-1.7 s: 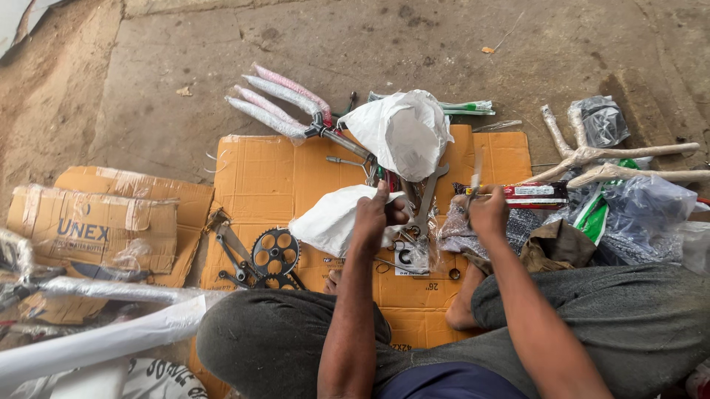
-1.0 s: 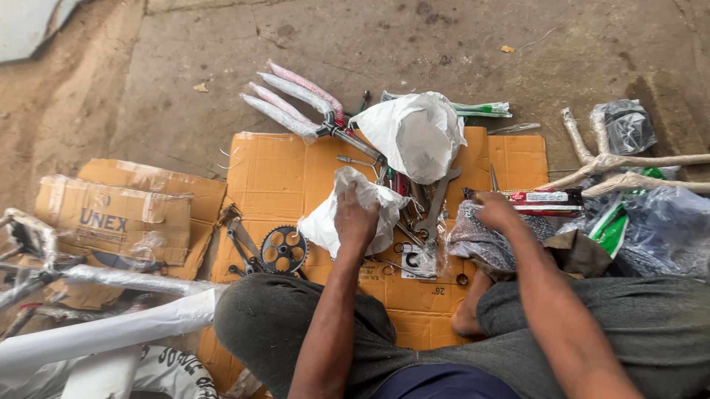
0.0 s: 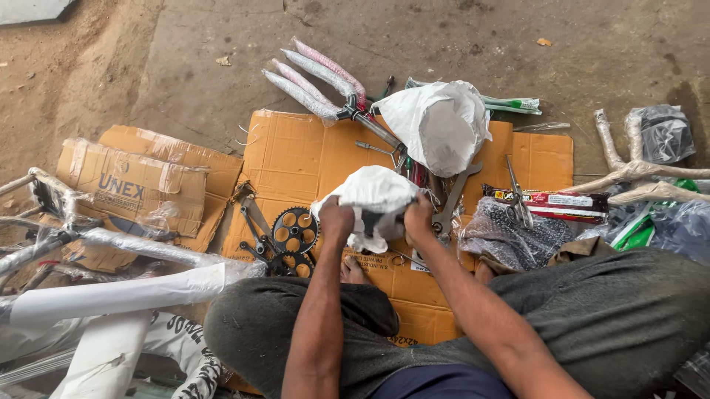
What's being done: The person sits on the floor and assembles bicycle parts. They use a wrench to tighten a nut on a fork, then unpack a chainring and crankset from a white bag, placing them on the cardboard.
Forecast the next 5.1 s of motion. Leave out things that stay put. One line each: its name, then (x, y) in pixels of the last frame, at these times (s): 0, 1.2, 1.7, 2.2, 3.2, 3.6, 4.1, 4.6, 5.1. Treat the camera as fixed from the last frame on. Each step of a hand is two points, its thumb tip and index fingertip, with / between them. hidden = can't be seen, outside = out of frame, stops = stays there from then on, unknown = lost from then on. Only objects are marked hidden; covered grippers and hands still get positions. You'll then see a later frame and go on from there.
white woven sack: (372, 202) (394, 237) (391, 255) (393, 256) (412, 256) (415, 249) (422, 241) (426, 238) (427, 188)
left hand: (345, 205)/(340, 193) (425, 291)/(425, 283) (330, 229)/(327, 247) (341, 231)/(342, 234) (355, 216)/(358, 217) (356, 211)/(363, 215) (382, 209)/(381, 213) (364, 194)/(374, 201) (296, 159)/(318, 159)
right hand: (410, 200)/(402, 192) (395, 228)/(397, 215) (416, 197)/(424, 197) (424, 198)/(427, 196) (458, 199)/(455, 209) (471, 208)/(470, 213) (453, 207)/(456, 204) (480, 193)/(476, 196) (550, 166)/(552, 136)

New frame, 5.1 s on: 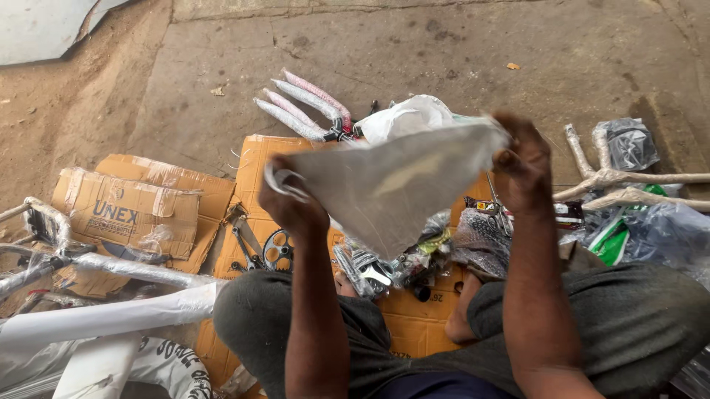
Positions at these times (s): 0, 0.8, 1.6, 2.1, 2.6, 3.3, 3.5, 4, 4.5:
white woven sack: (390, 183) (363, 198) (358, 185) (349, 170) (354, 182) (351, 186) (351, 183) (354, 184) (347, 191)
long black part in clear wrap: hidden hidden (378, 266) (378, 266) (378, 266) (403, 265) (399, 253) hidden hidden
left hand: (271, 163)/(291, 163) (386, 238)/(375, 212) (346, 178)/(350, 181) (305, 186)/(311, 185) (366, 214)/(362, 202) (369, 192)/(360, 194) (372, 194)/(362, 192) (380, 193)/(376, 190) (383, 200)/(377, 203)
right hand: (497, 156)/(498, 131) (406, 185)/(406, 177) (370, 182)/(373, 170) (403, 167)/(394, 166) (425, 277)/(414, 237) (436, 295)/(426, 266) (427, 283)/(415, 247) (381, 205)/(378, 200) (419, 282)/(422, 257)

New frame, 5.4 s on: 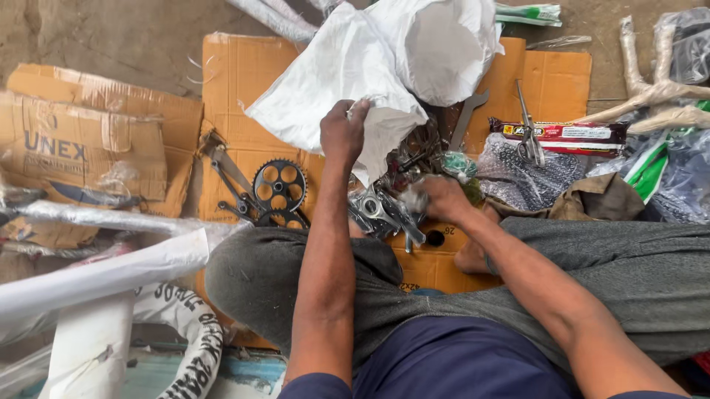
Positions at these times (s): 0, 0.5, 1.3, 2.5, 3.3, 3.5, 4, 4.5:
white woven sack: (335, 89) (302, 52) (292, 21) (369, 97) (522, 51) (533, 37) (511, 114) (552, 109)
small grey wrapped bundle: (414, 199) hidden hidden hidden hidden hidden (406, 168) (413, 164)
left hand: (365, 100)/(357, 106) (357, 100)/(353, 96) (350, 99)/(347, 100) (389, 95)/(395, 97) (417, 137)/(417, 145) (424, 148)/(417, 149) (384, 121)/(382, 122) (401, 117)/(394, 119)
right hand: (417, 206)/(413, 187) (369, 114)/(368, 106) (384, 181)/(395, 151) (363, 137)/(370, 111) (400, 171)/(400, 168) (416, 192)/(413, 171) (451, 183)/(436, 155) (452, 178)/(456, 152)

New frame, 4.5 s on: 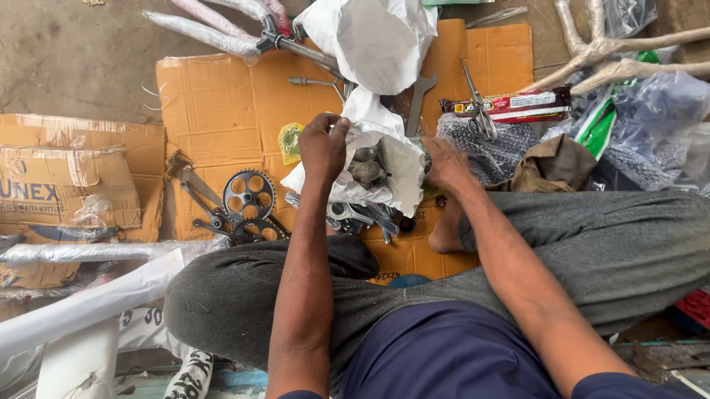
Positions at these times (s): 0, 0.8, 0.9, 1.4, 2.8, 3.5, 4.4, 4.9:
white woven sack: (364, 153) (366, 159) (411, 120) outside outside stops
dark stem in clear plastic: (380, 207) (380, 207) (380, 207) (380, 207) (380, 207) (351, 135) (372, 132) (365, 125)
clear packet of small metal parts: (292, 117) (292, 117) (292, 117) (292, 117) (314, 145) (278, 157) stops
left hand: (344, 124)/(339, 126) (374, 112)/(367, 108) (320, 85)/(318, 90) (331, 90)/(327, 97) (314, 129)/(316, 129) (349, 134)/(344, 121) (357, 139)/(363, 128) (364, 129)/(357, 130)
right hand: (415, 173)/(415, 147) (385, 148)/(385, 147) (449, 89)/(446, 88) outside (404, 205)/(394, 194) (356, 160)/(357, 125) (395, 131)/(387, 106) (381, 155)/(373, 123)

